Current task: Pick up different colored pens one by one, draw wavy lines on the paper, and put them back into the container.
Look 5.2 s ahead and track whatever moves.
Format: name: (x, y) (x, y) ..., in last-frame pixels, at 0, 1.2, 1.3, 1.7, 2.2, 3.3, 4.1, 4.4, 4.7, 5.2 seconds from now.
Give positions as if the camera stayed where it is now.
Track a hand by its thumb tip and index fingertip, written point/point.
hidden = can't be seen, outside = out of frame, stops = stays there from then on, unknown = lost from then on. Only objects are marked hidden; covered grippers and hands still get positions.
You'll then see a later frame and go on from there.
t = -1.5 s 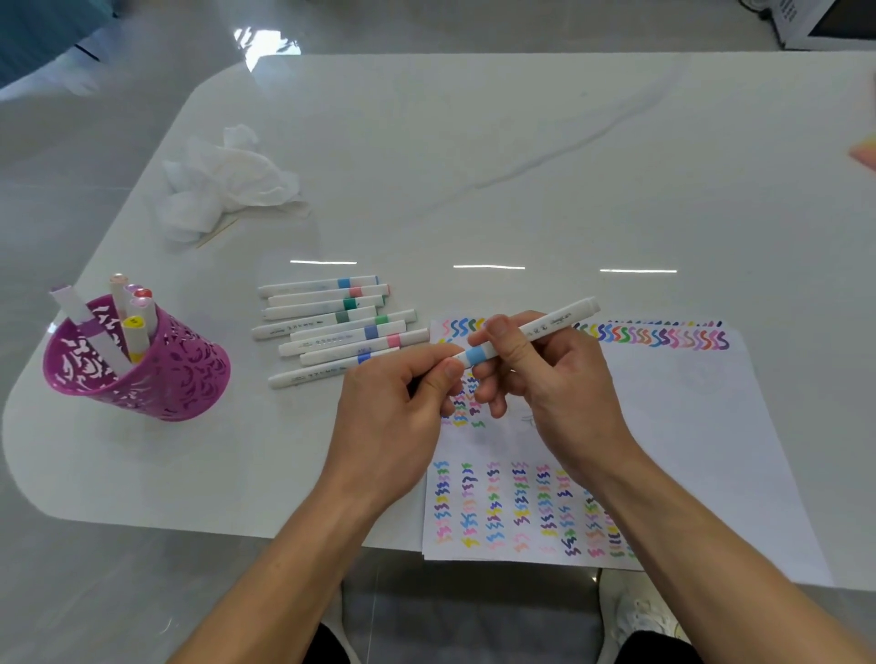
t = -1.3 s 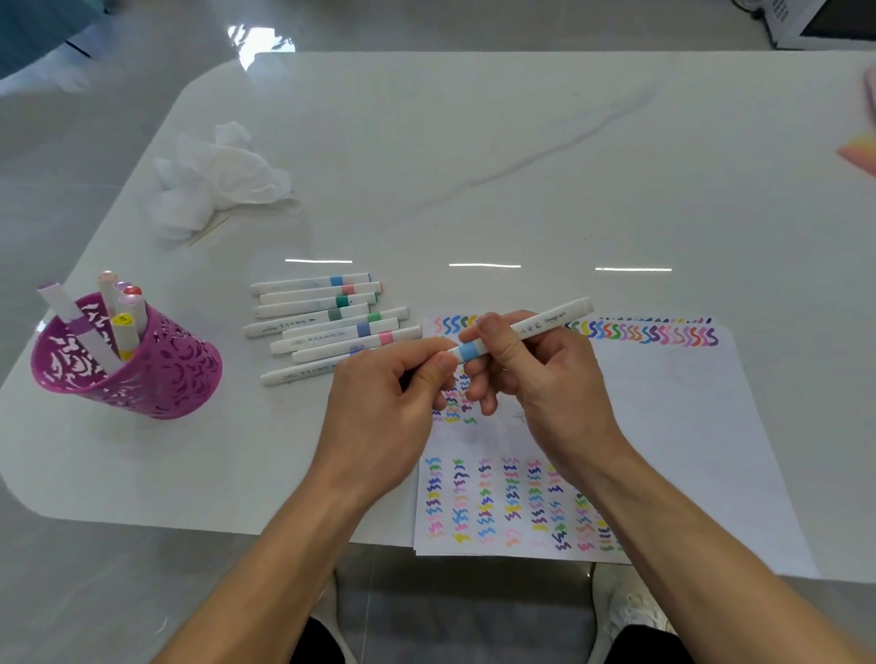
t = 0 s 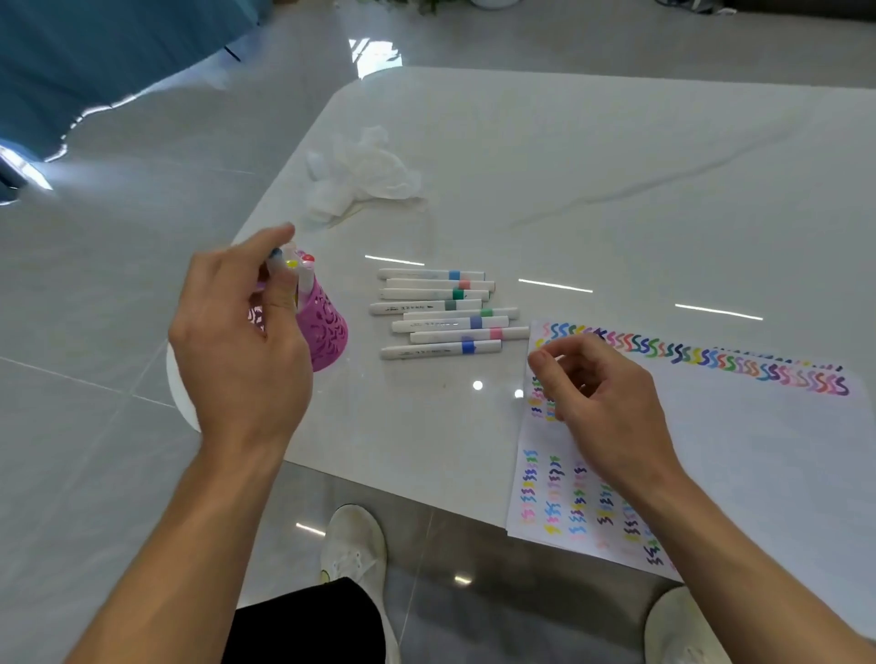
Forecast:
white marker with light blue band: (278, 263) (306, 283) stops
white marker with royal blue band: (441, 350) (462, 345) (463, 349) (466, 352) (562, 349) (604, 396) (638, 367) (633, 352) (634, 371) (625, 378)
left hand: (271, 263)/(275, 224) (464, 355)/(472, 335) (463, 358)/(471, 338) (471, 353)/(475, 340) (563, 339)/(579, 281) (571, 375)/(586, 380) (558, 362)/(563, 355) (563, 389)/(559, 368) (576, 393)/(574, 380) (566, 406)/(567, 385)
right hand: (533, 354)/(535, 357) (572, 355)/(574, 359) (574, 360)/(574, 364) (574, 360)/(573, 363) (545, 378)/(548, 340) (578, 391)/(618, 410) (638, 361)/(627, 345) (638, 347)/(607, 331) (586, 373)/(598, 340) (592, 365)/(596, 364)

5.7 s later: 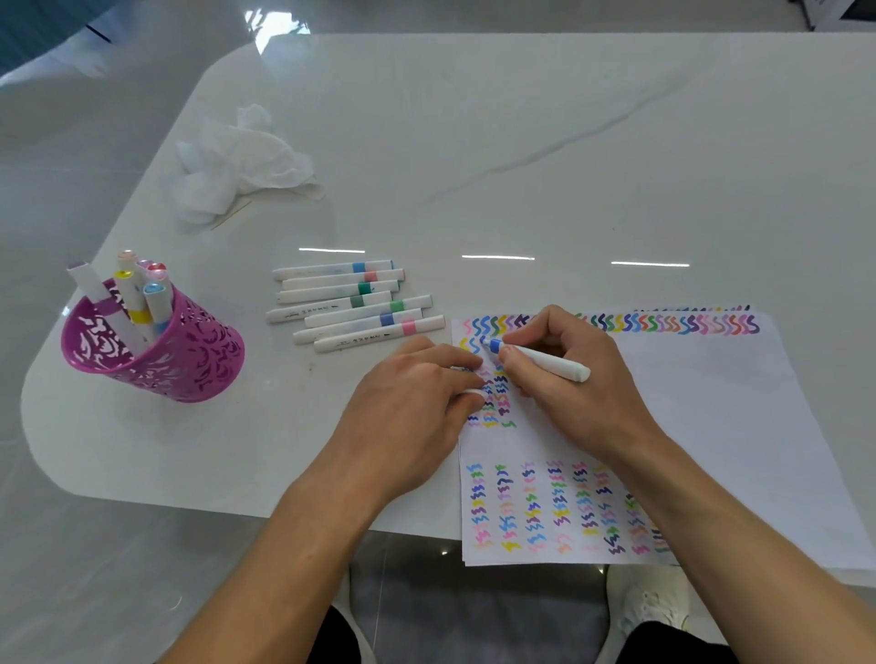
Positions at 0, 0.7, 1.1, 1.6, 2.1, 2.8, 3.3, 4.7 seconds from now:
white marker with royal blue band: (538, 360) (555, 350) (579, 307) (571, 312) (549, 317) (537, 319) (349, 290) hidden
left hand: (487, 389)/(491, 367) (486, 386)/(489, 369) (470, 346)/(475, 332) (464, 339)/(477, 324) (468, 342)/(489, 328) (462, 333)/(478, 327) (323, 269)/(326, 241) (220, 309)/(174, 269)
right hand: (502, 348)/(507, 349) (512, 343)/(519, 341) (539, 305)/(531, 298) (542, 307)/(524, 318) (525, 315)/(513, 325) (514, 319)/(495, 324) (498, 314)/(504, 304) (469, 333)/(474, 313)

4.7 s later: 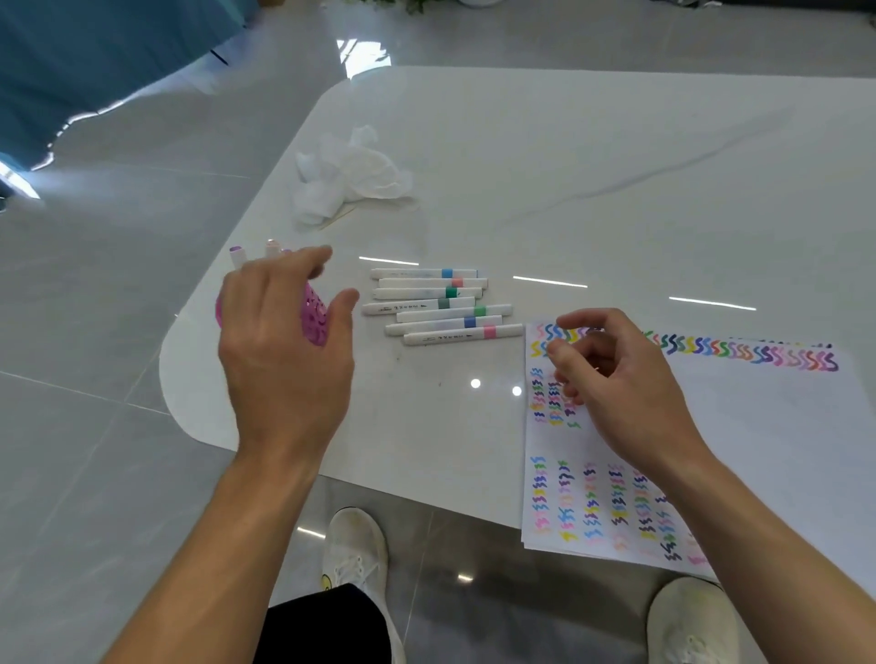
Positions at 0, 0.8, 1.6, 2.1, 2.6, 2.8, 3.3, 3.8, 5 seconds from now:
white marker with pink band: (463, 334) (480, 347) (583, 336) (635, 357) (657, 381) (665, 381) (683, 347) (684, 371) (659, 378)
left hand: (351, 294)/(322, 258) (477, 348)/(474, 333) (571, 331)/(573, 320) (593, 351)/(590, 336) (603, 364)/(619, 365) (604, 363)/(626, 365) (581, 359)/(581, 345) (574, 394)/(571, 376) (566, 403)/(565, 380)
right hand: (552, 340)/(557, 322) (586, 348)/(589, 331) (560, 354)/(563, 307) (616, 368)/(596, 345) (615, 372)/(626, 395) (625, 370)/(646, 399) (657, 355)/(651, 325) (621, 339)/(616, 362) (605, 363)/(630, 372)

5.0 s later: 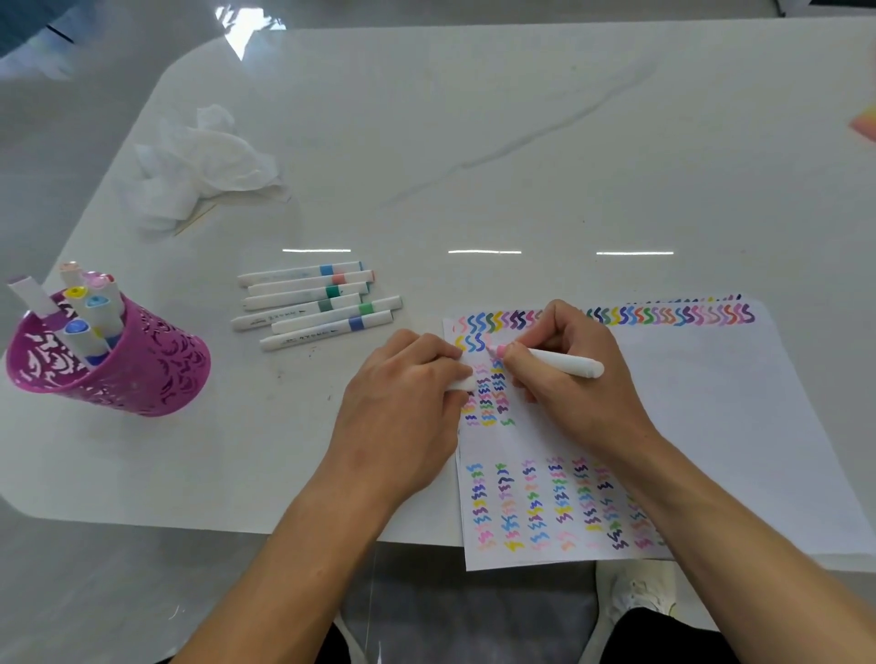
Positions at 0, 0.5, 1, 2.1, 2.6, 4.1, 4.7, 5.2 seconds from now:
white marker with pink band: (547, 360) (579, 308) (563, 309) (522, 310) (316, 293) hidden (100, 328) (100, 328)
white marker with slate blue band: (327, 330) (327, 330) (327, 330) (327, 330) (327, 330) (327, 330) (340, 326) (351, 350)
left hand: (467, 397)/(464, 371) (456, 385)/(450, 358) (466, 337)/(480, 321) (458, 317)/(472, 308) (314, 263)/(308, 240) (147, 328)/(96, 271) (335, 359)/(348, 322) (351, 349)/(353, 340)
right hand: (500, 348)/(525, 354) (528, 308)/(525, 296) (532, 312)/(525, 315) (508, 314)/(494, 314) (493, 322)/(501, 338) (473, 335)/(477, 345) (478, 341)/(479, 349) (501, 333)/(502, 339)

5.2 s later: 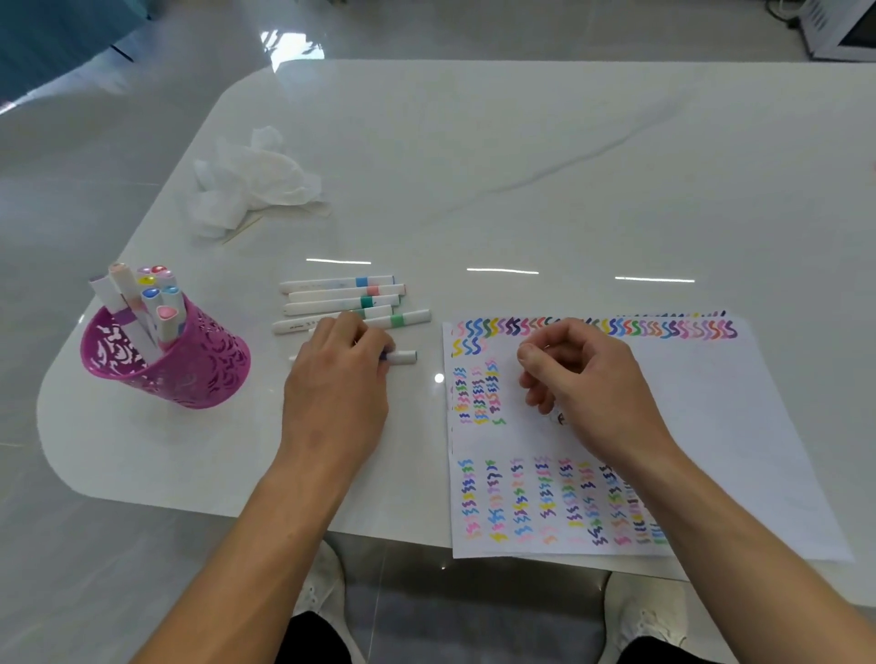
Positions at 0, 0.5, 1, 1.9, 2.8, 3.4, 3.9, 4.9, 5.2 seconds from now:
white marker with slate blue band: (383, 357) (419, 339) (483, 361) (513, 380) (539, 371) (518, 339) (549, 364) (536, 370) (555, 354)
left hand: (381, 357)/(384, 348) (416, 340)/(418, 327) (471, 332)/(484, 285) (472, 362)/(488, 359) (460, 351)/(471, 345) (464, 380)/(467, 362) (466, 397)/(466, 373) (464, 395)/(469, 368) (460, 389)/(463, 366)
right hand: (525, 350)/(526, 356) (514, 360)/(513, 365) (479, 356)/(461, 340) (484, 370)/(514, 393) (510, 353)/(515, 369) (517, 354)/(509, 317) (512, 347)/(510, 345) (499, 355)/(497, 364) (510, 342)/(511, 335)

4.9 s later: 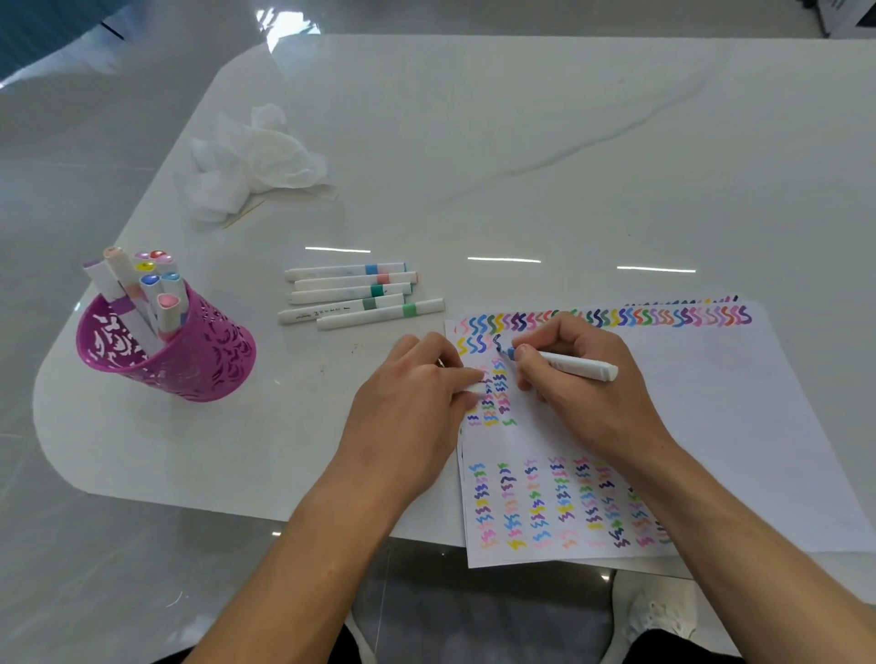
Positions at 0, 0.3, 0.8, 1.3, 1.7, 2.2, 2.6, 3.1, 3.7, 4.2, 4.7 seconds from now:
white marker with slate blue band: (561, 363) (581, 346) (589, 311) (552, 329) (554, 326) (539, 328) (389, 312) (49, 296) (144, 314) (156, 323) (156, 323)
left hand: (482, 389)/(486, 360) (478, 383)/(480, 358) (466, 342)/(476, 327) (476, 353)/(490, 340) (478, 353)/(494, 348) (472, 338)/(483, 323) (375, 289)/(373, 269) (35, 299)/(17, 231) (147, 309)/(143, 295) (182, 317)/(135, 263) (370, 341)/(384, 308)
right hand: (521, 347)/(517, 356) (531, 333)/(533, 326) (560, 309)/(537, 312) (528, 324)/(510, 336) (531, 323)/(510, 336) (518, 323)/(490, 327) (520, 323)/(510, 325) (501, 328)/(494, 332) (486, 338)/(479, 334) (489, 337)/(482, 333) (512, 333)/(505, 327)

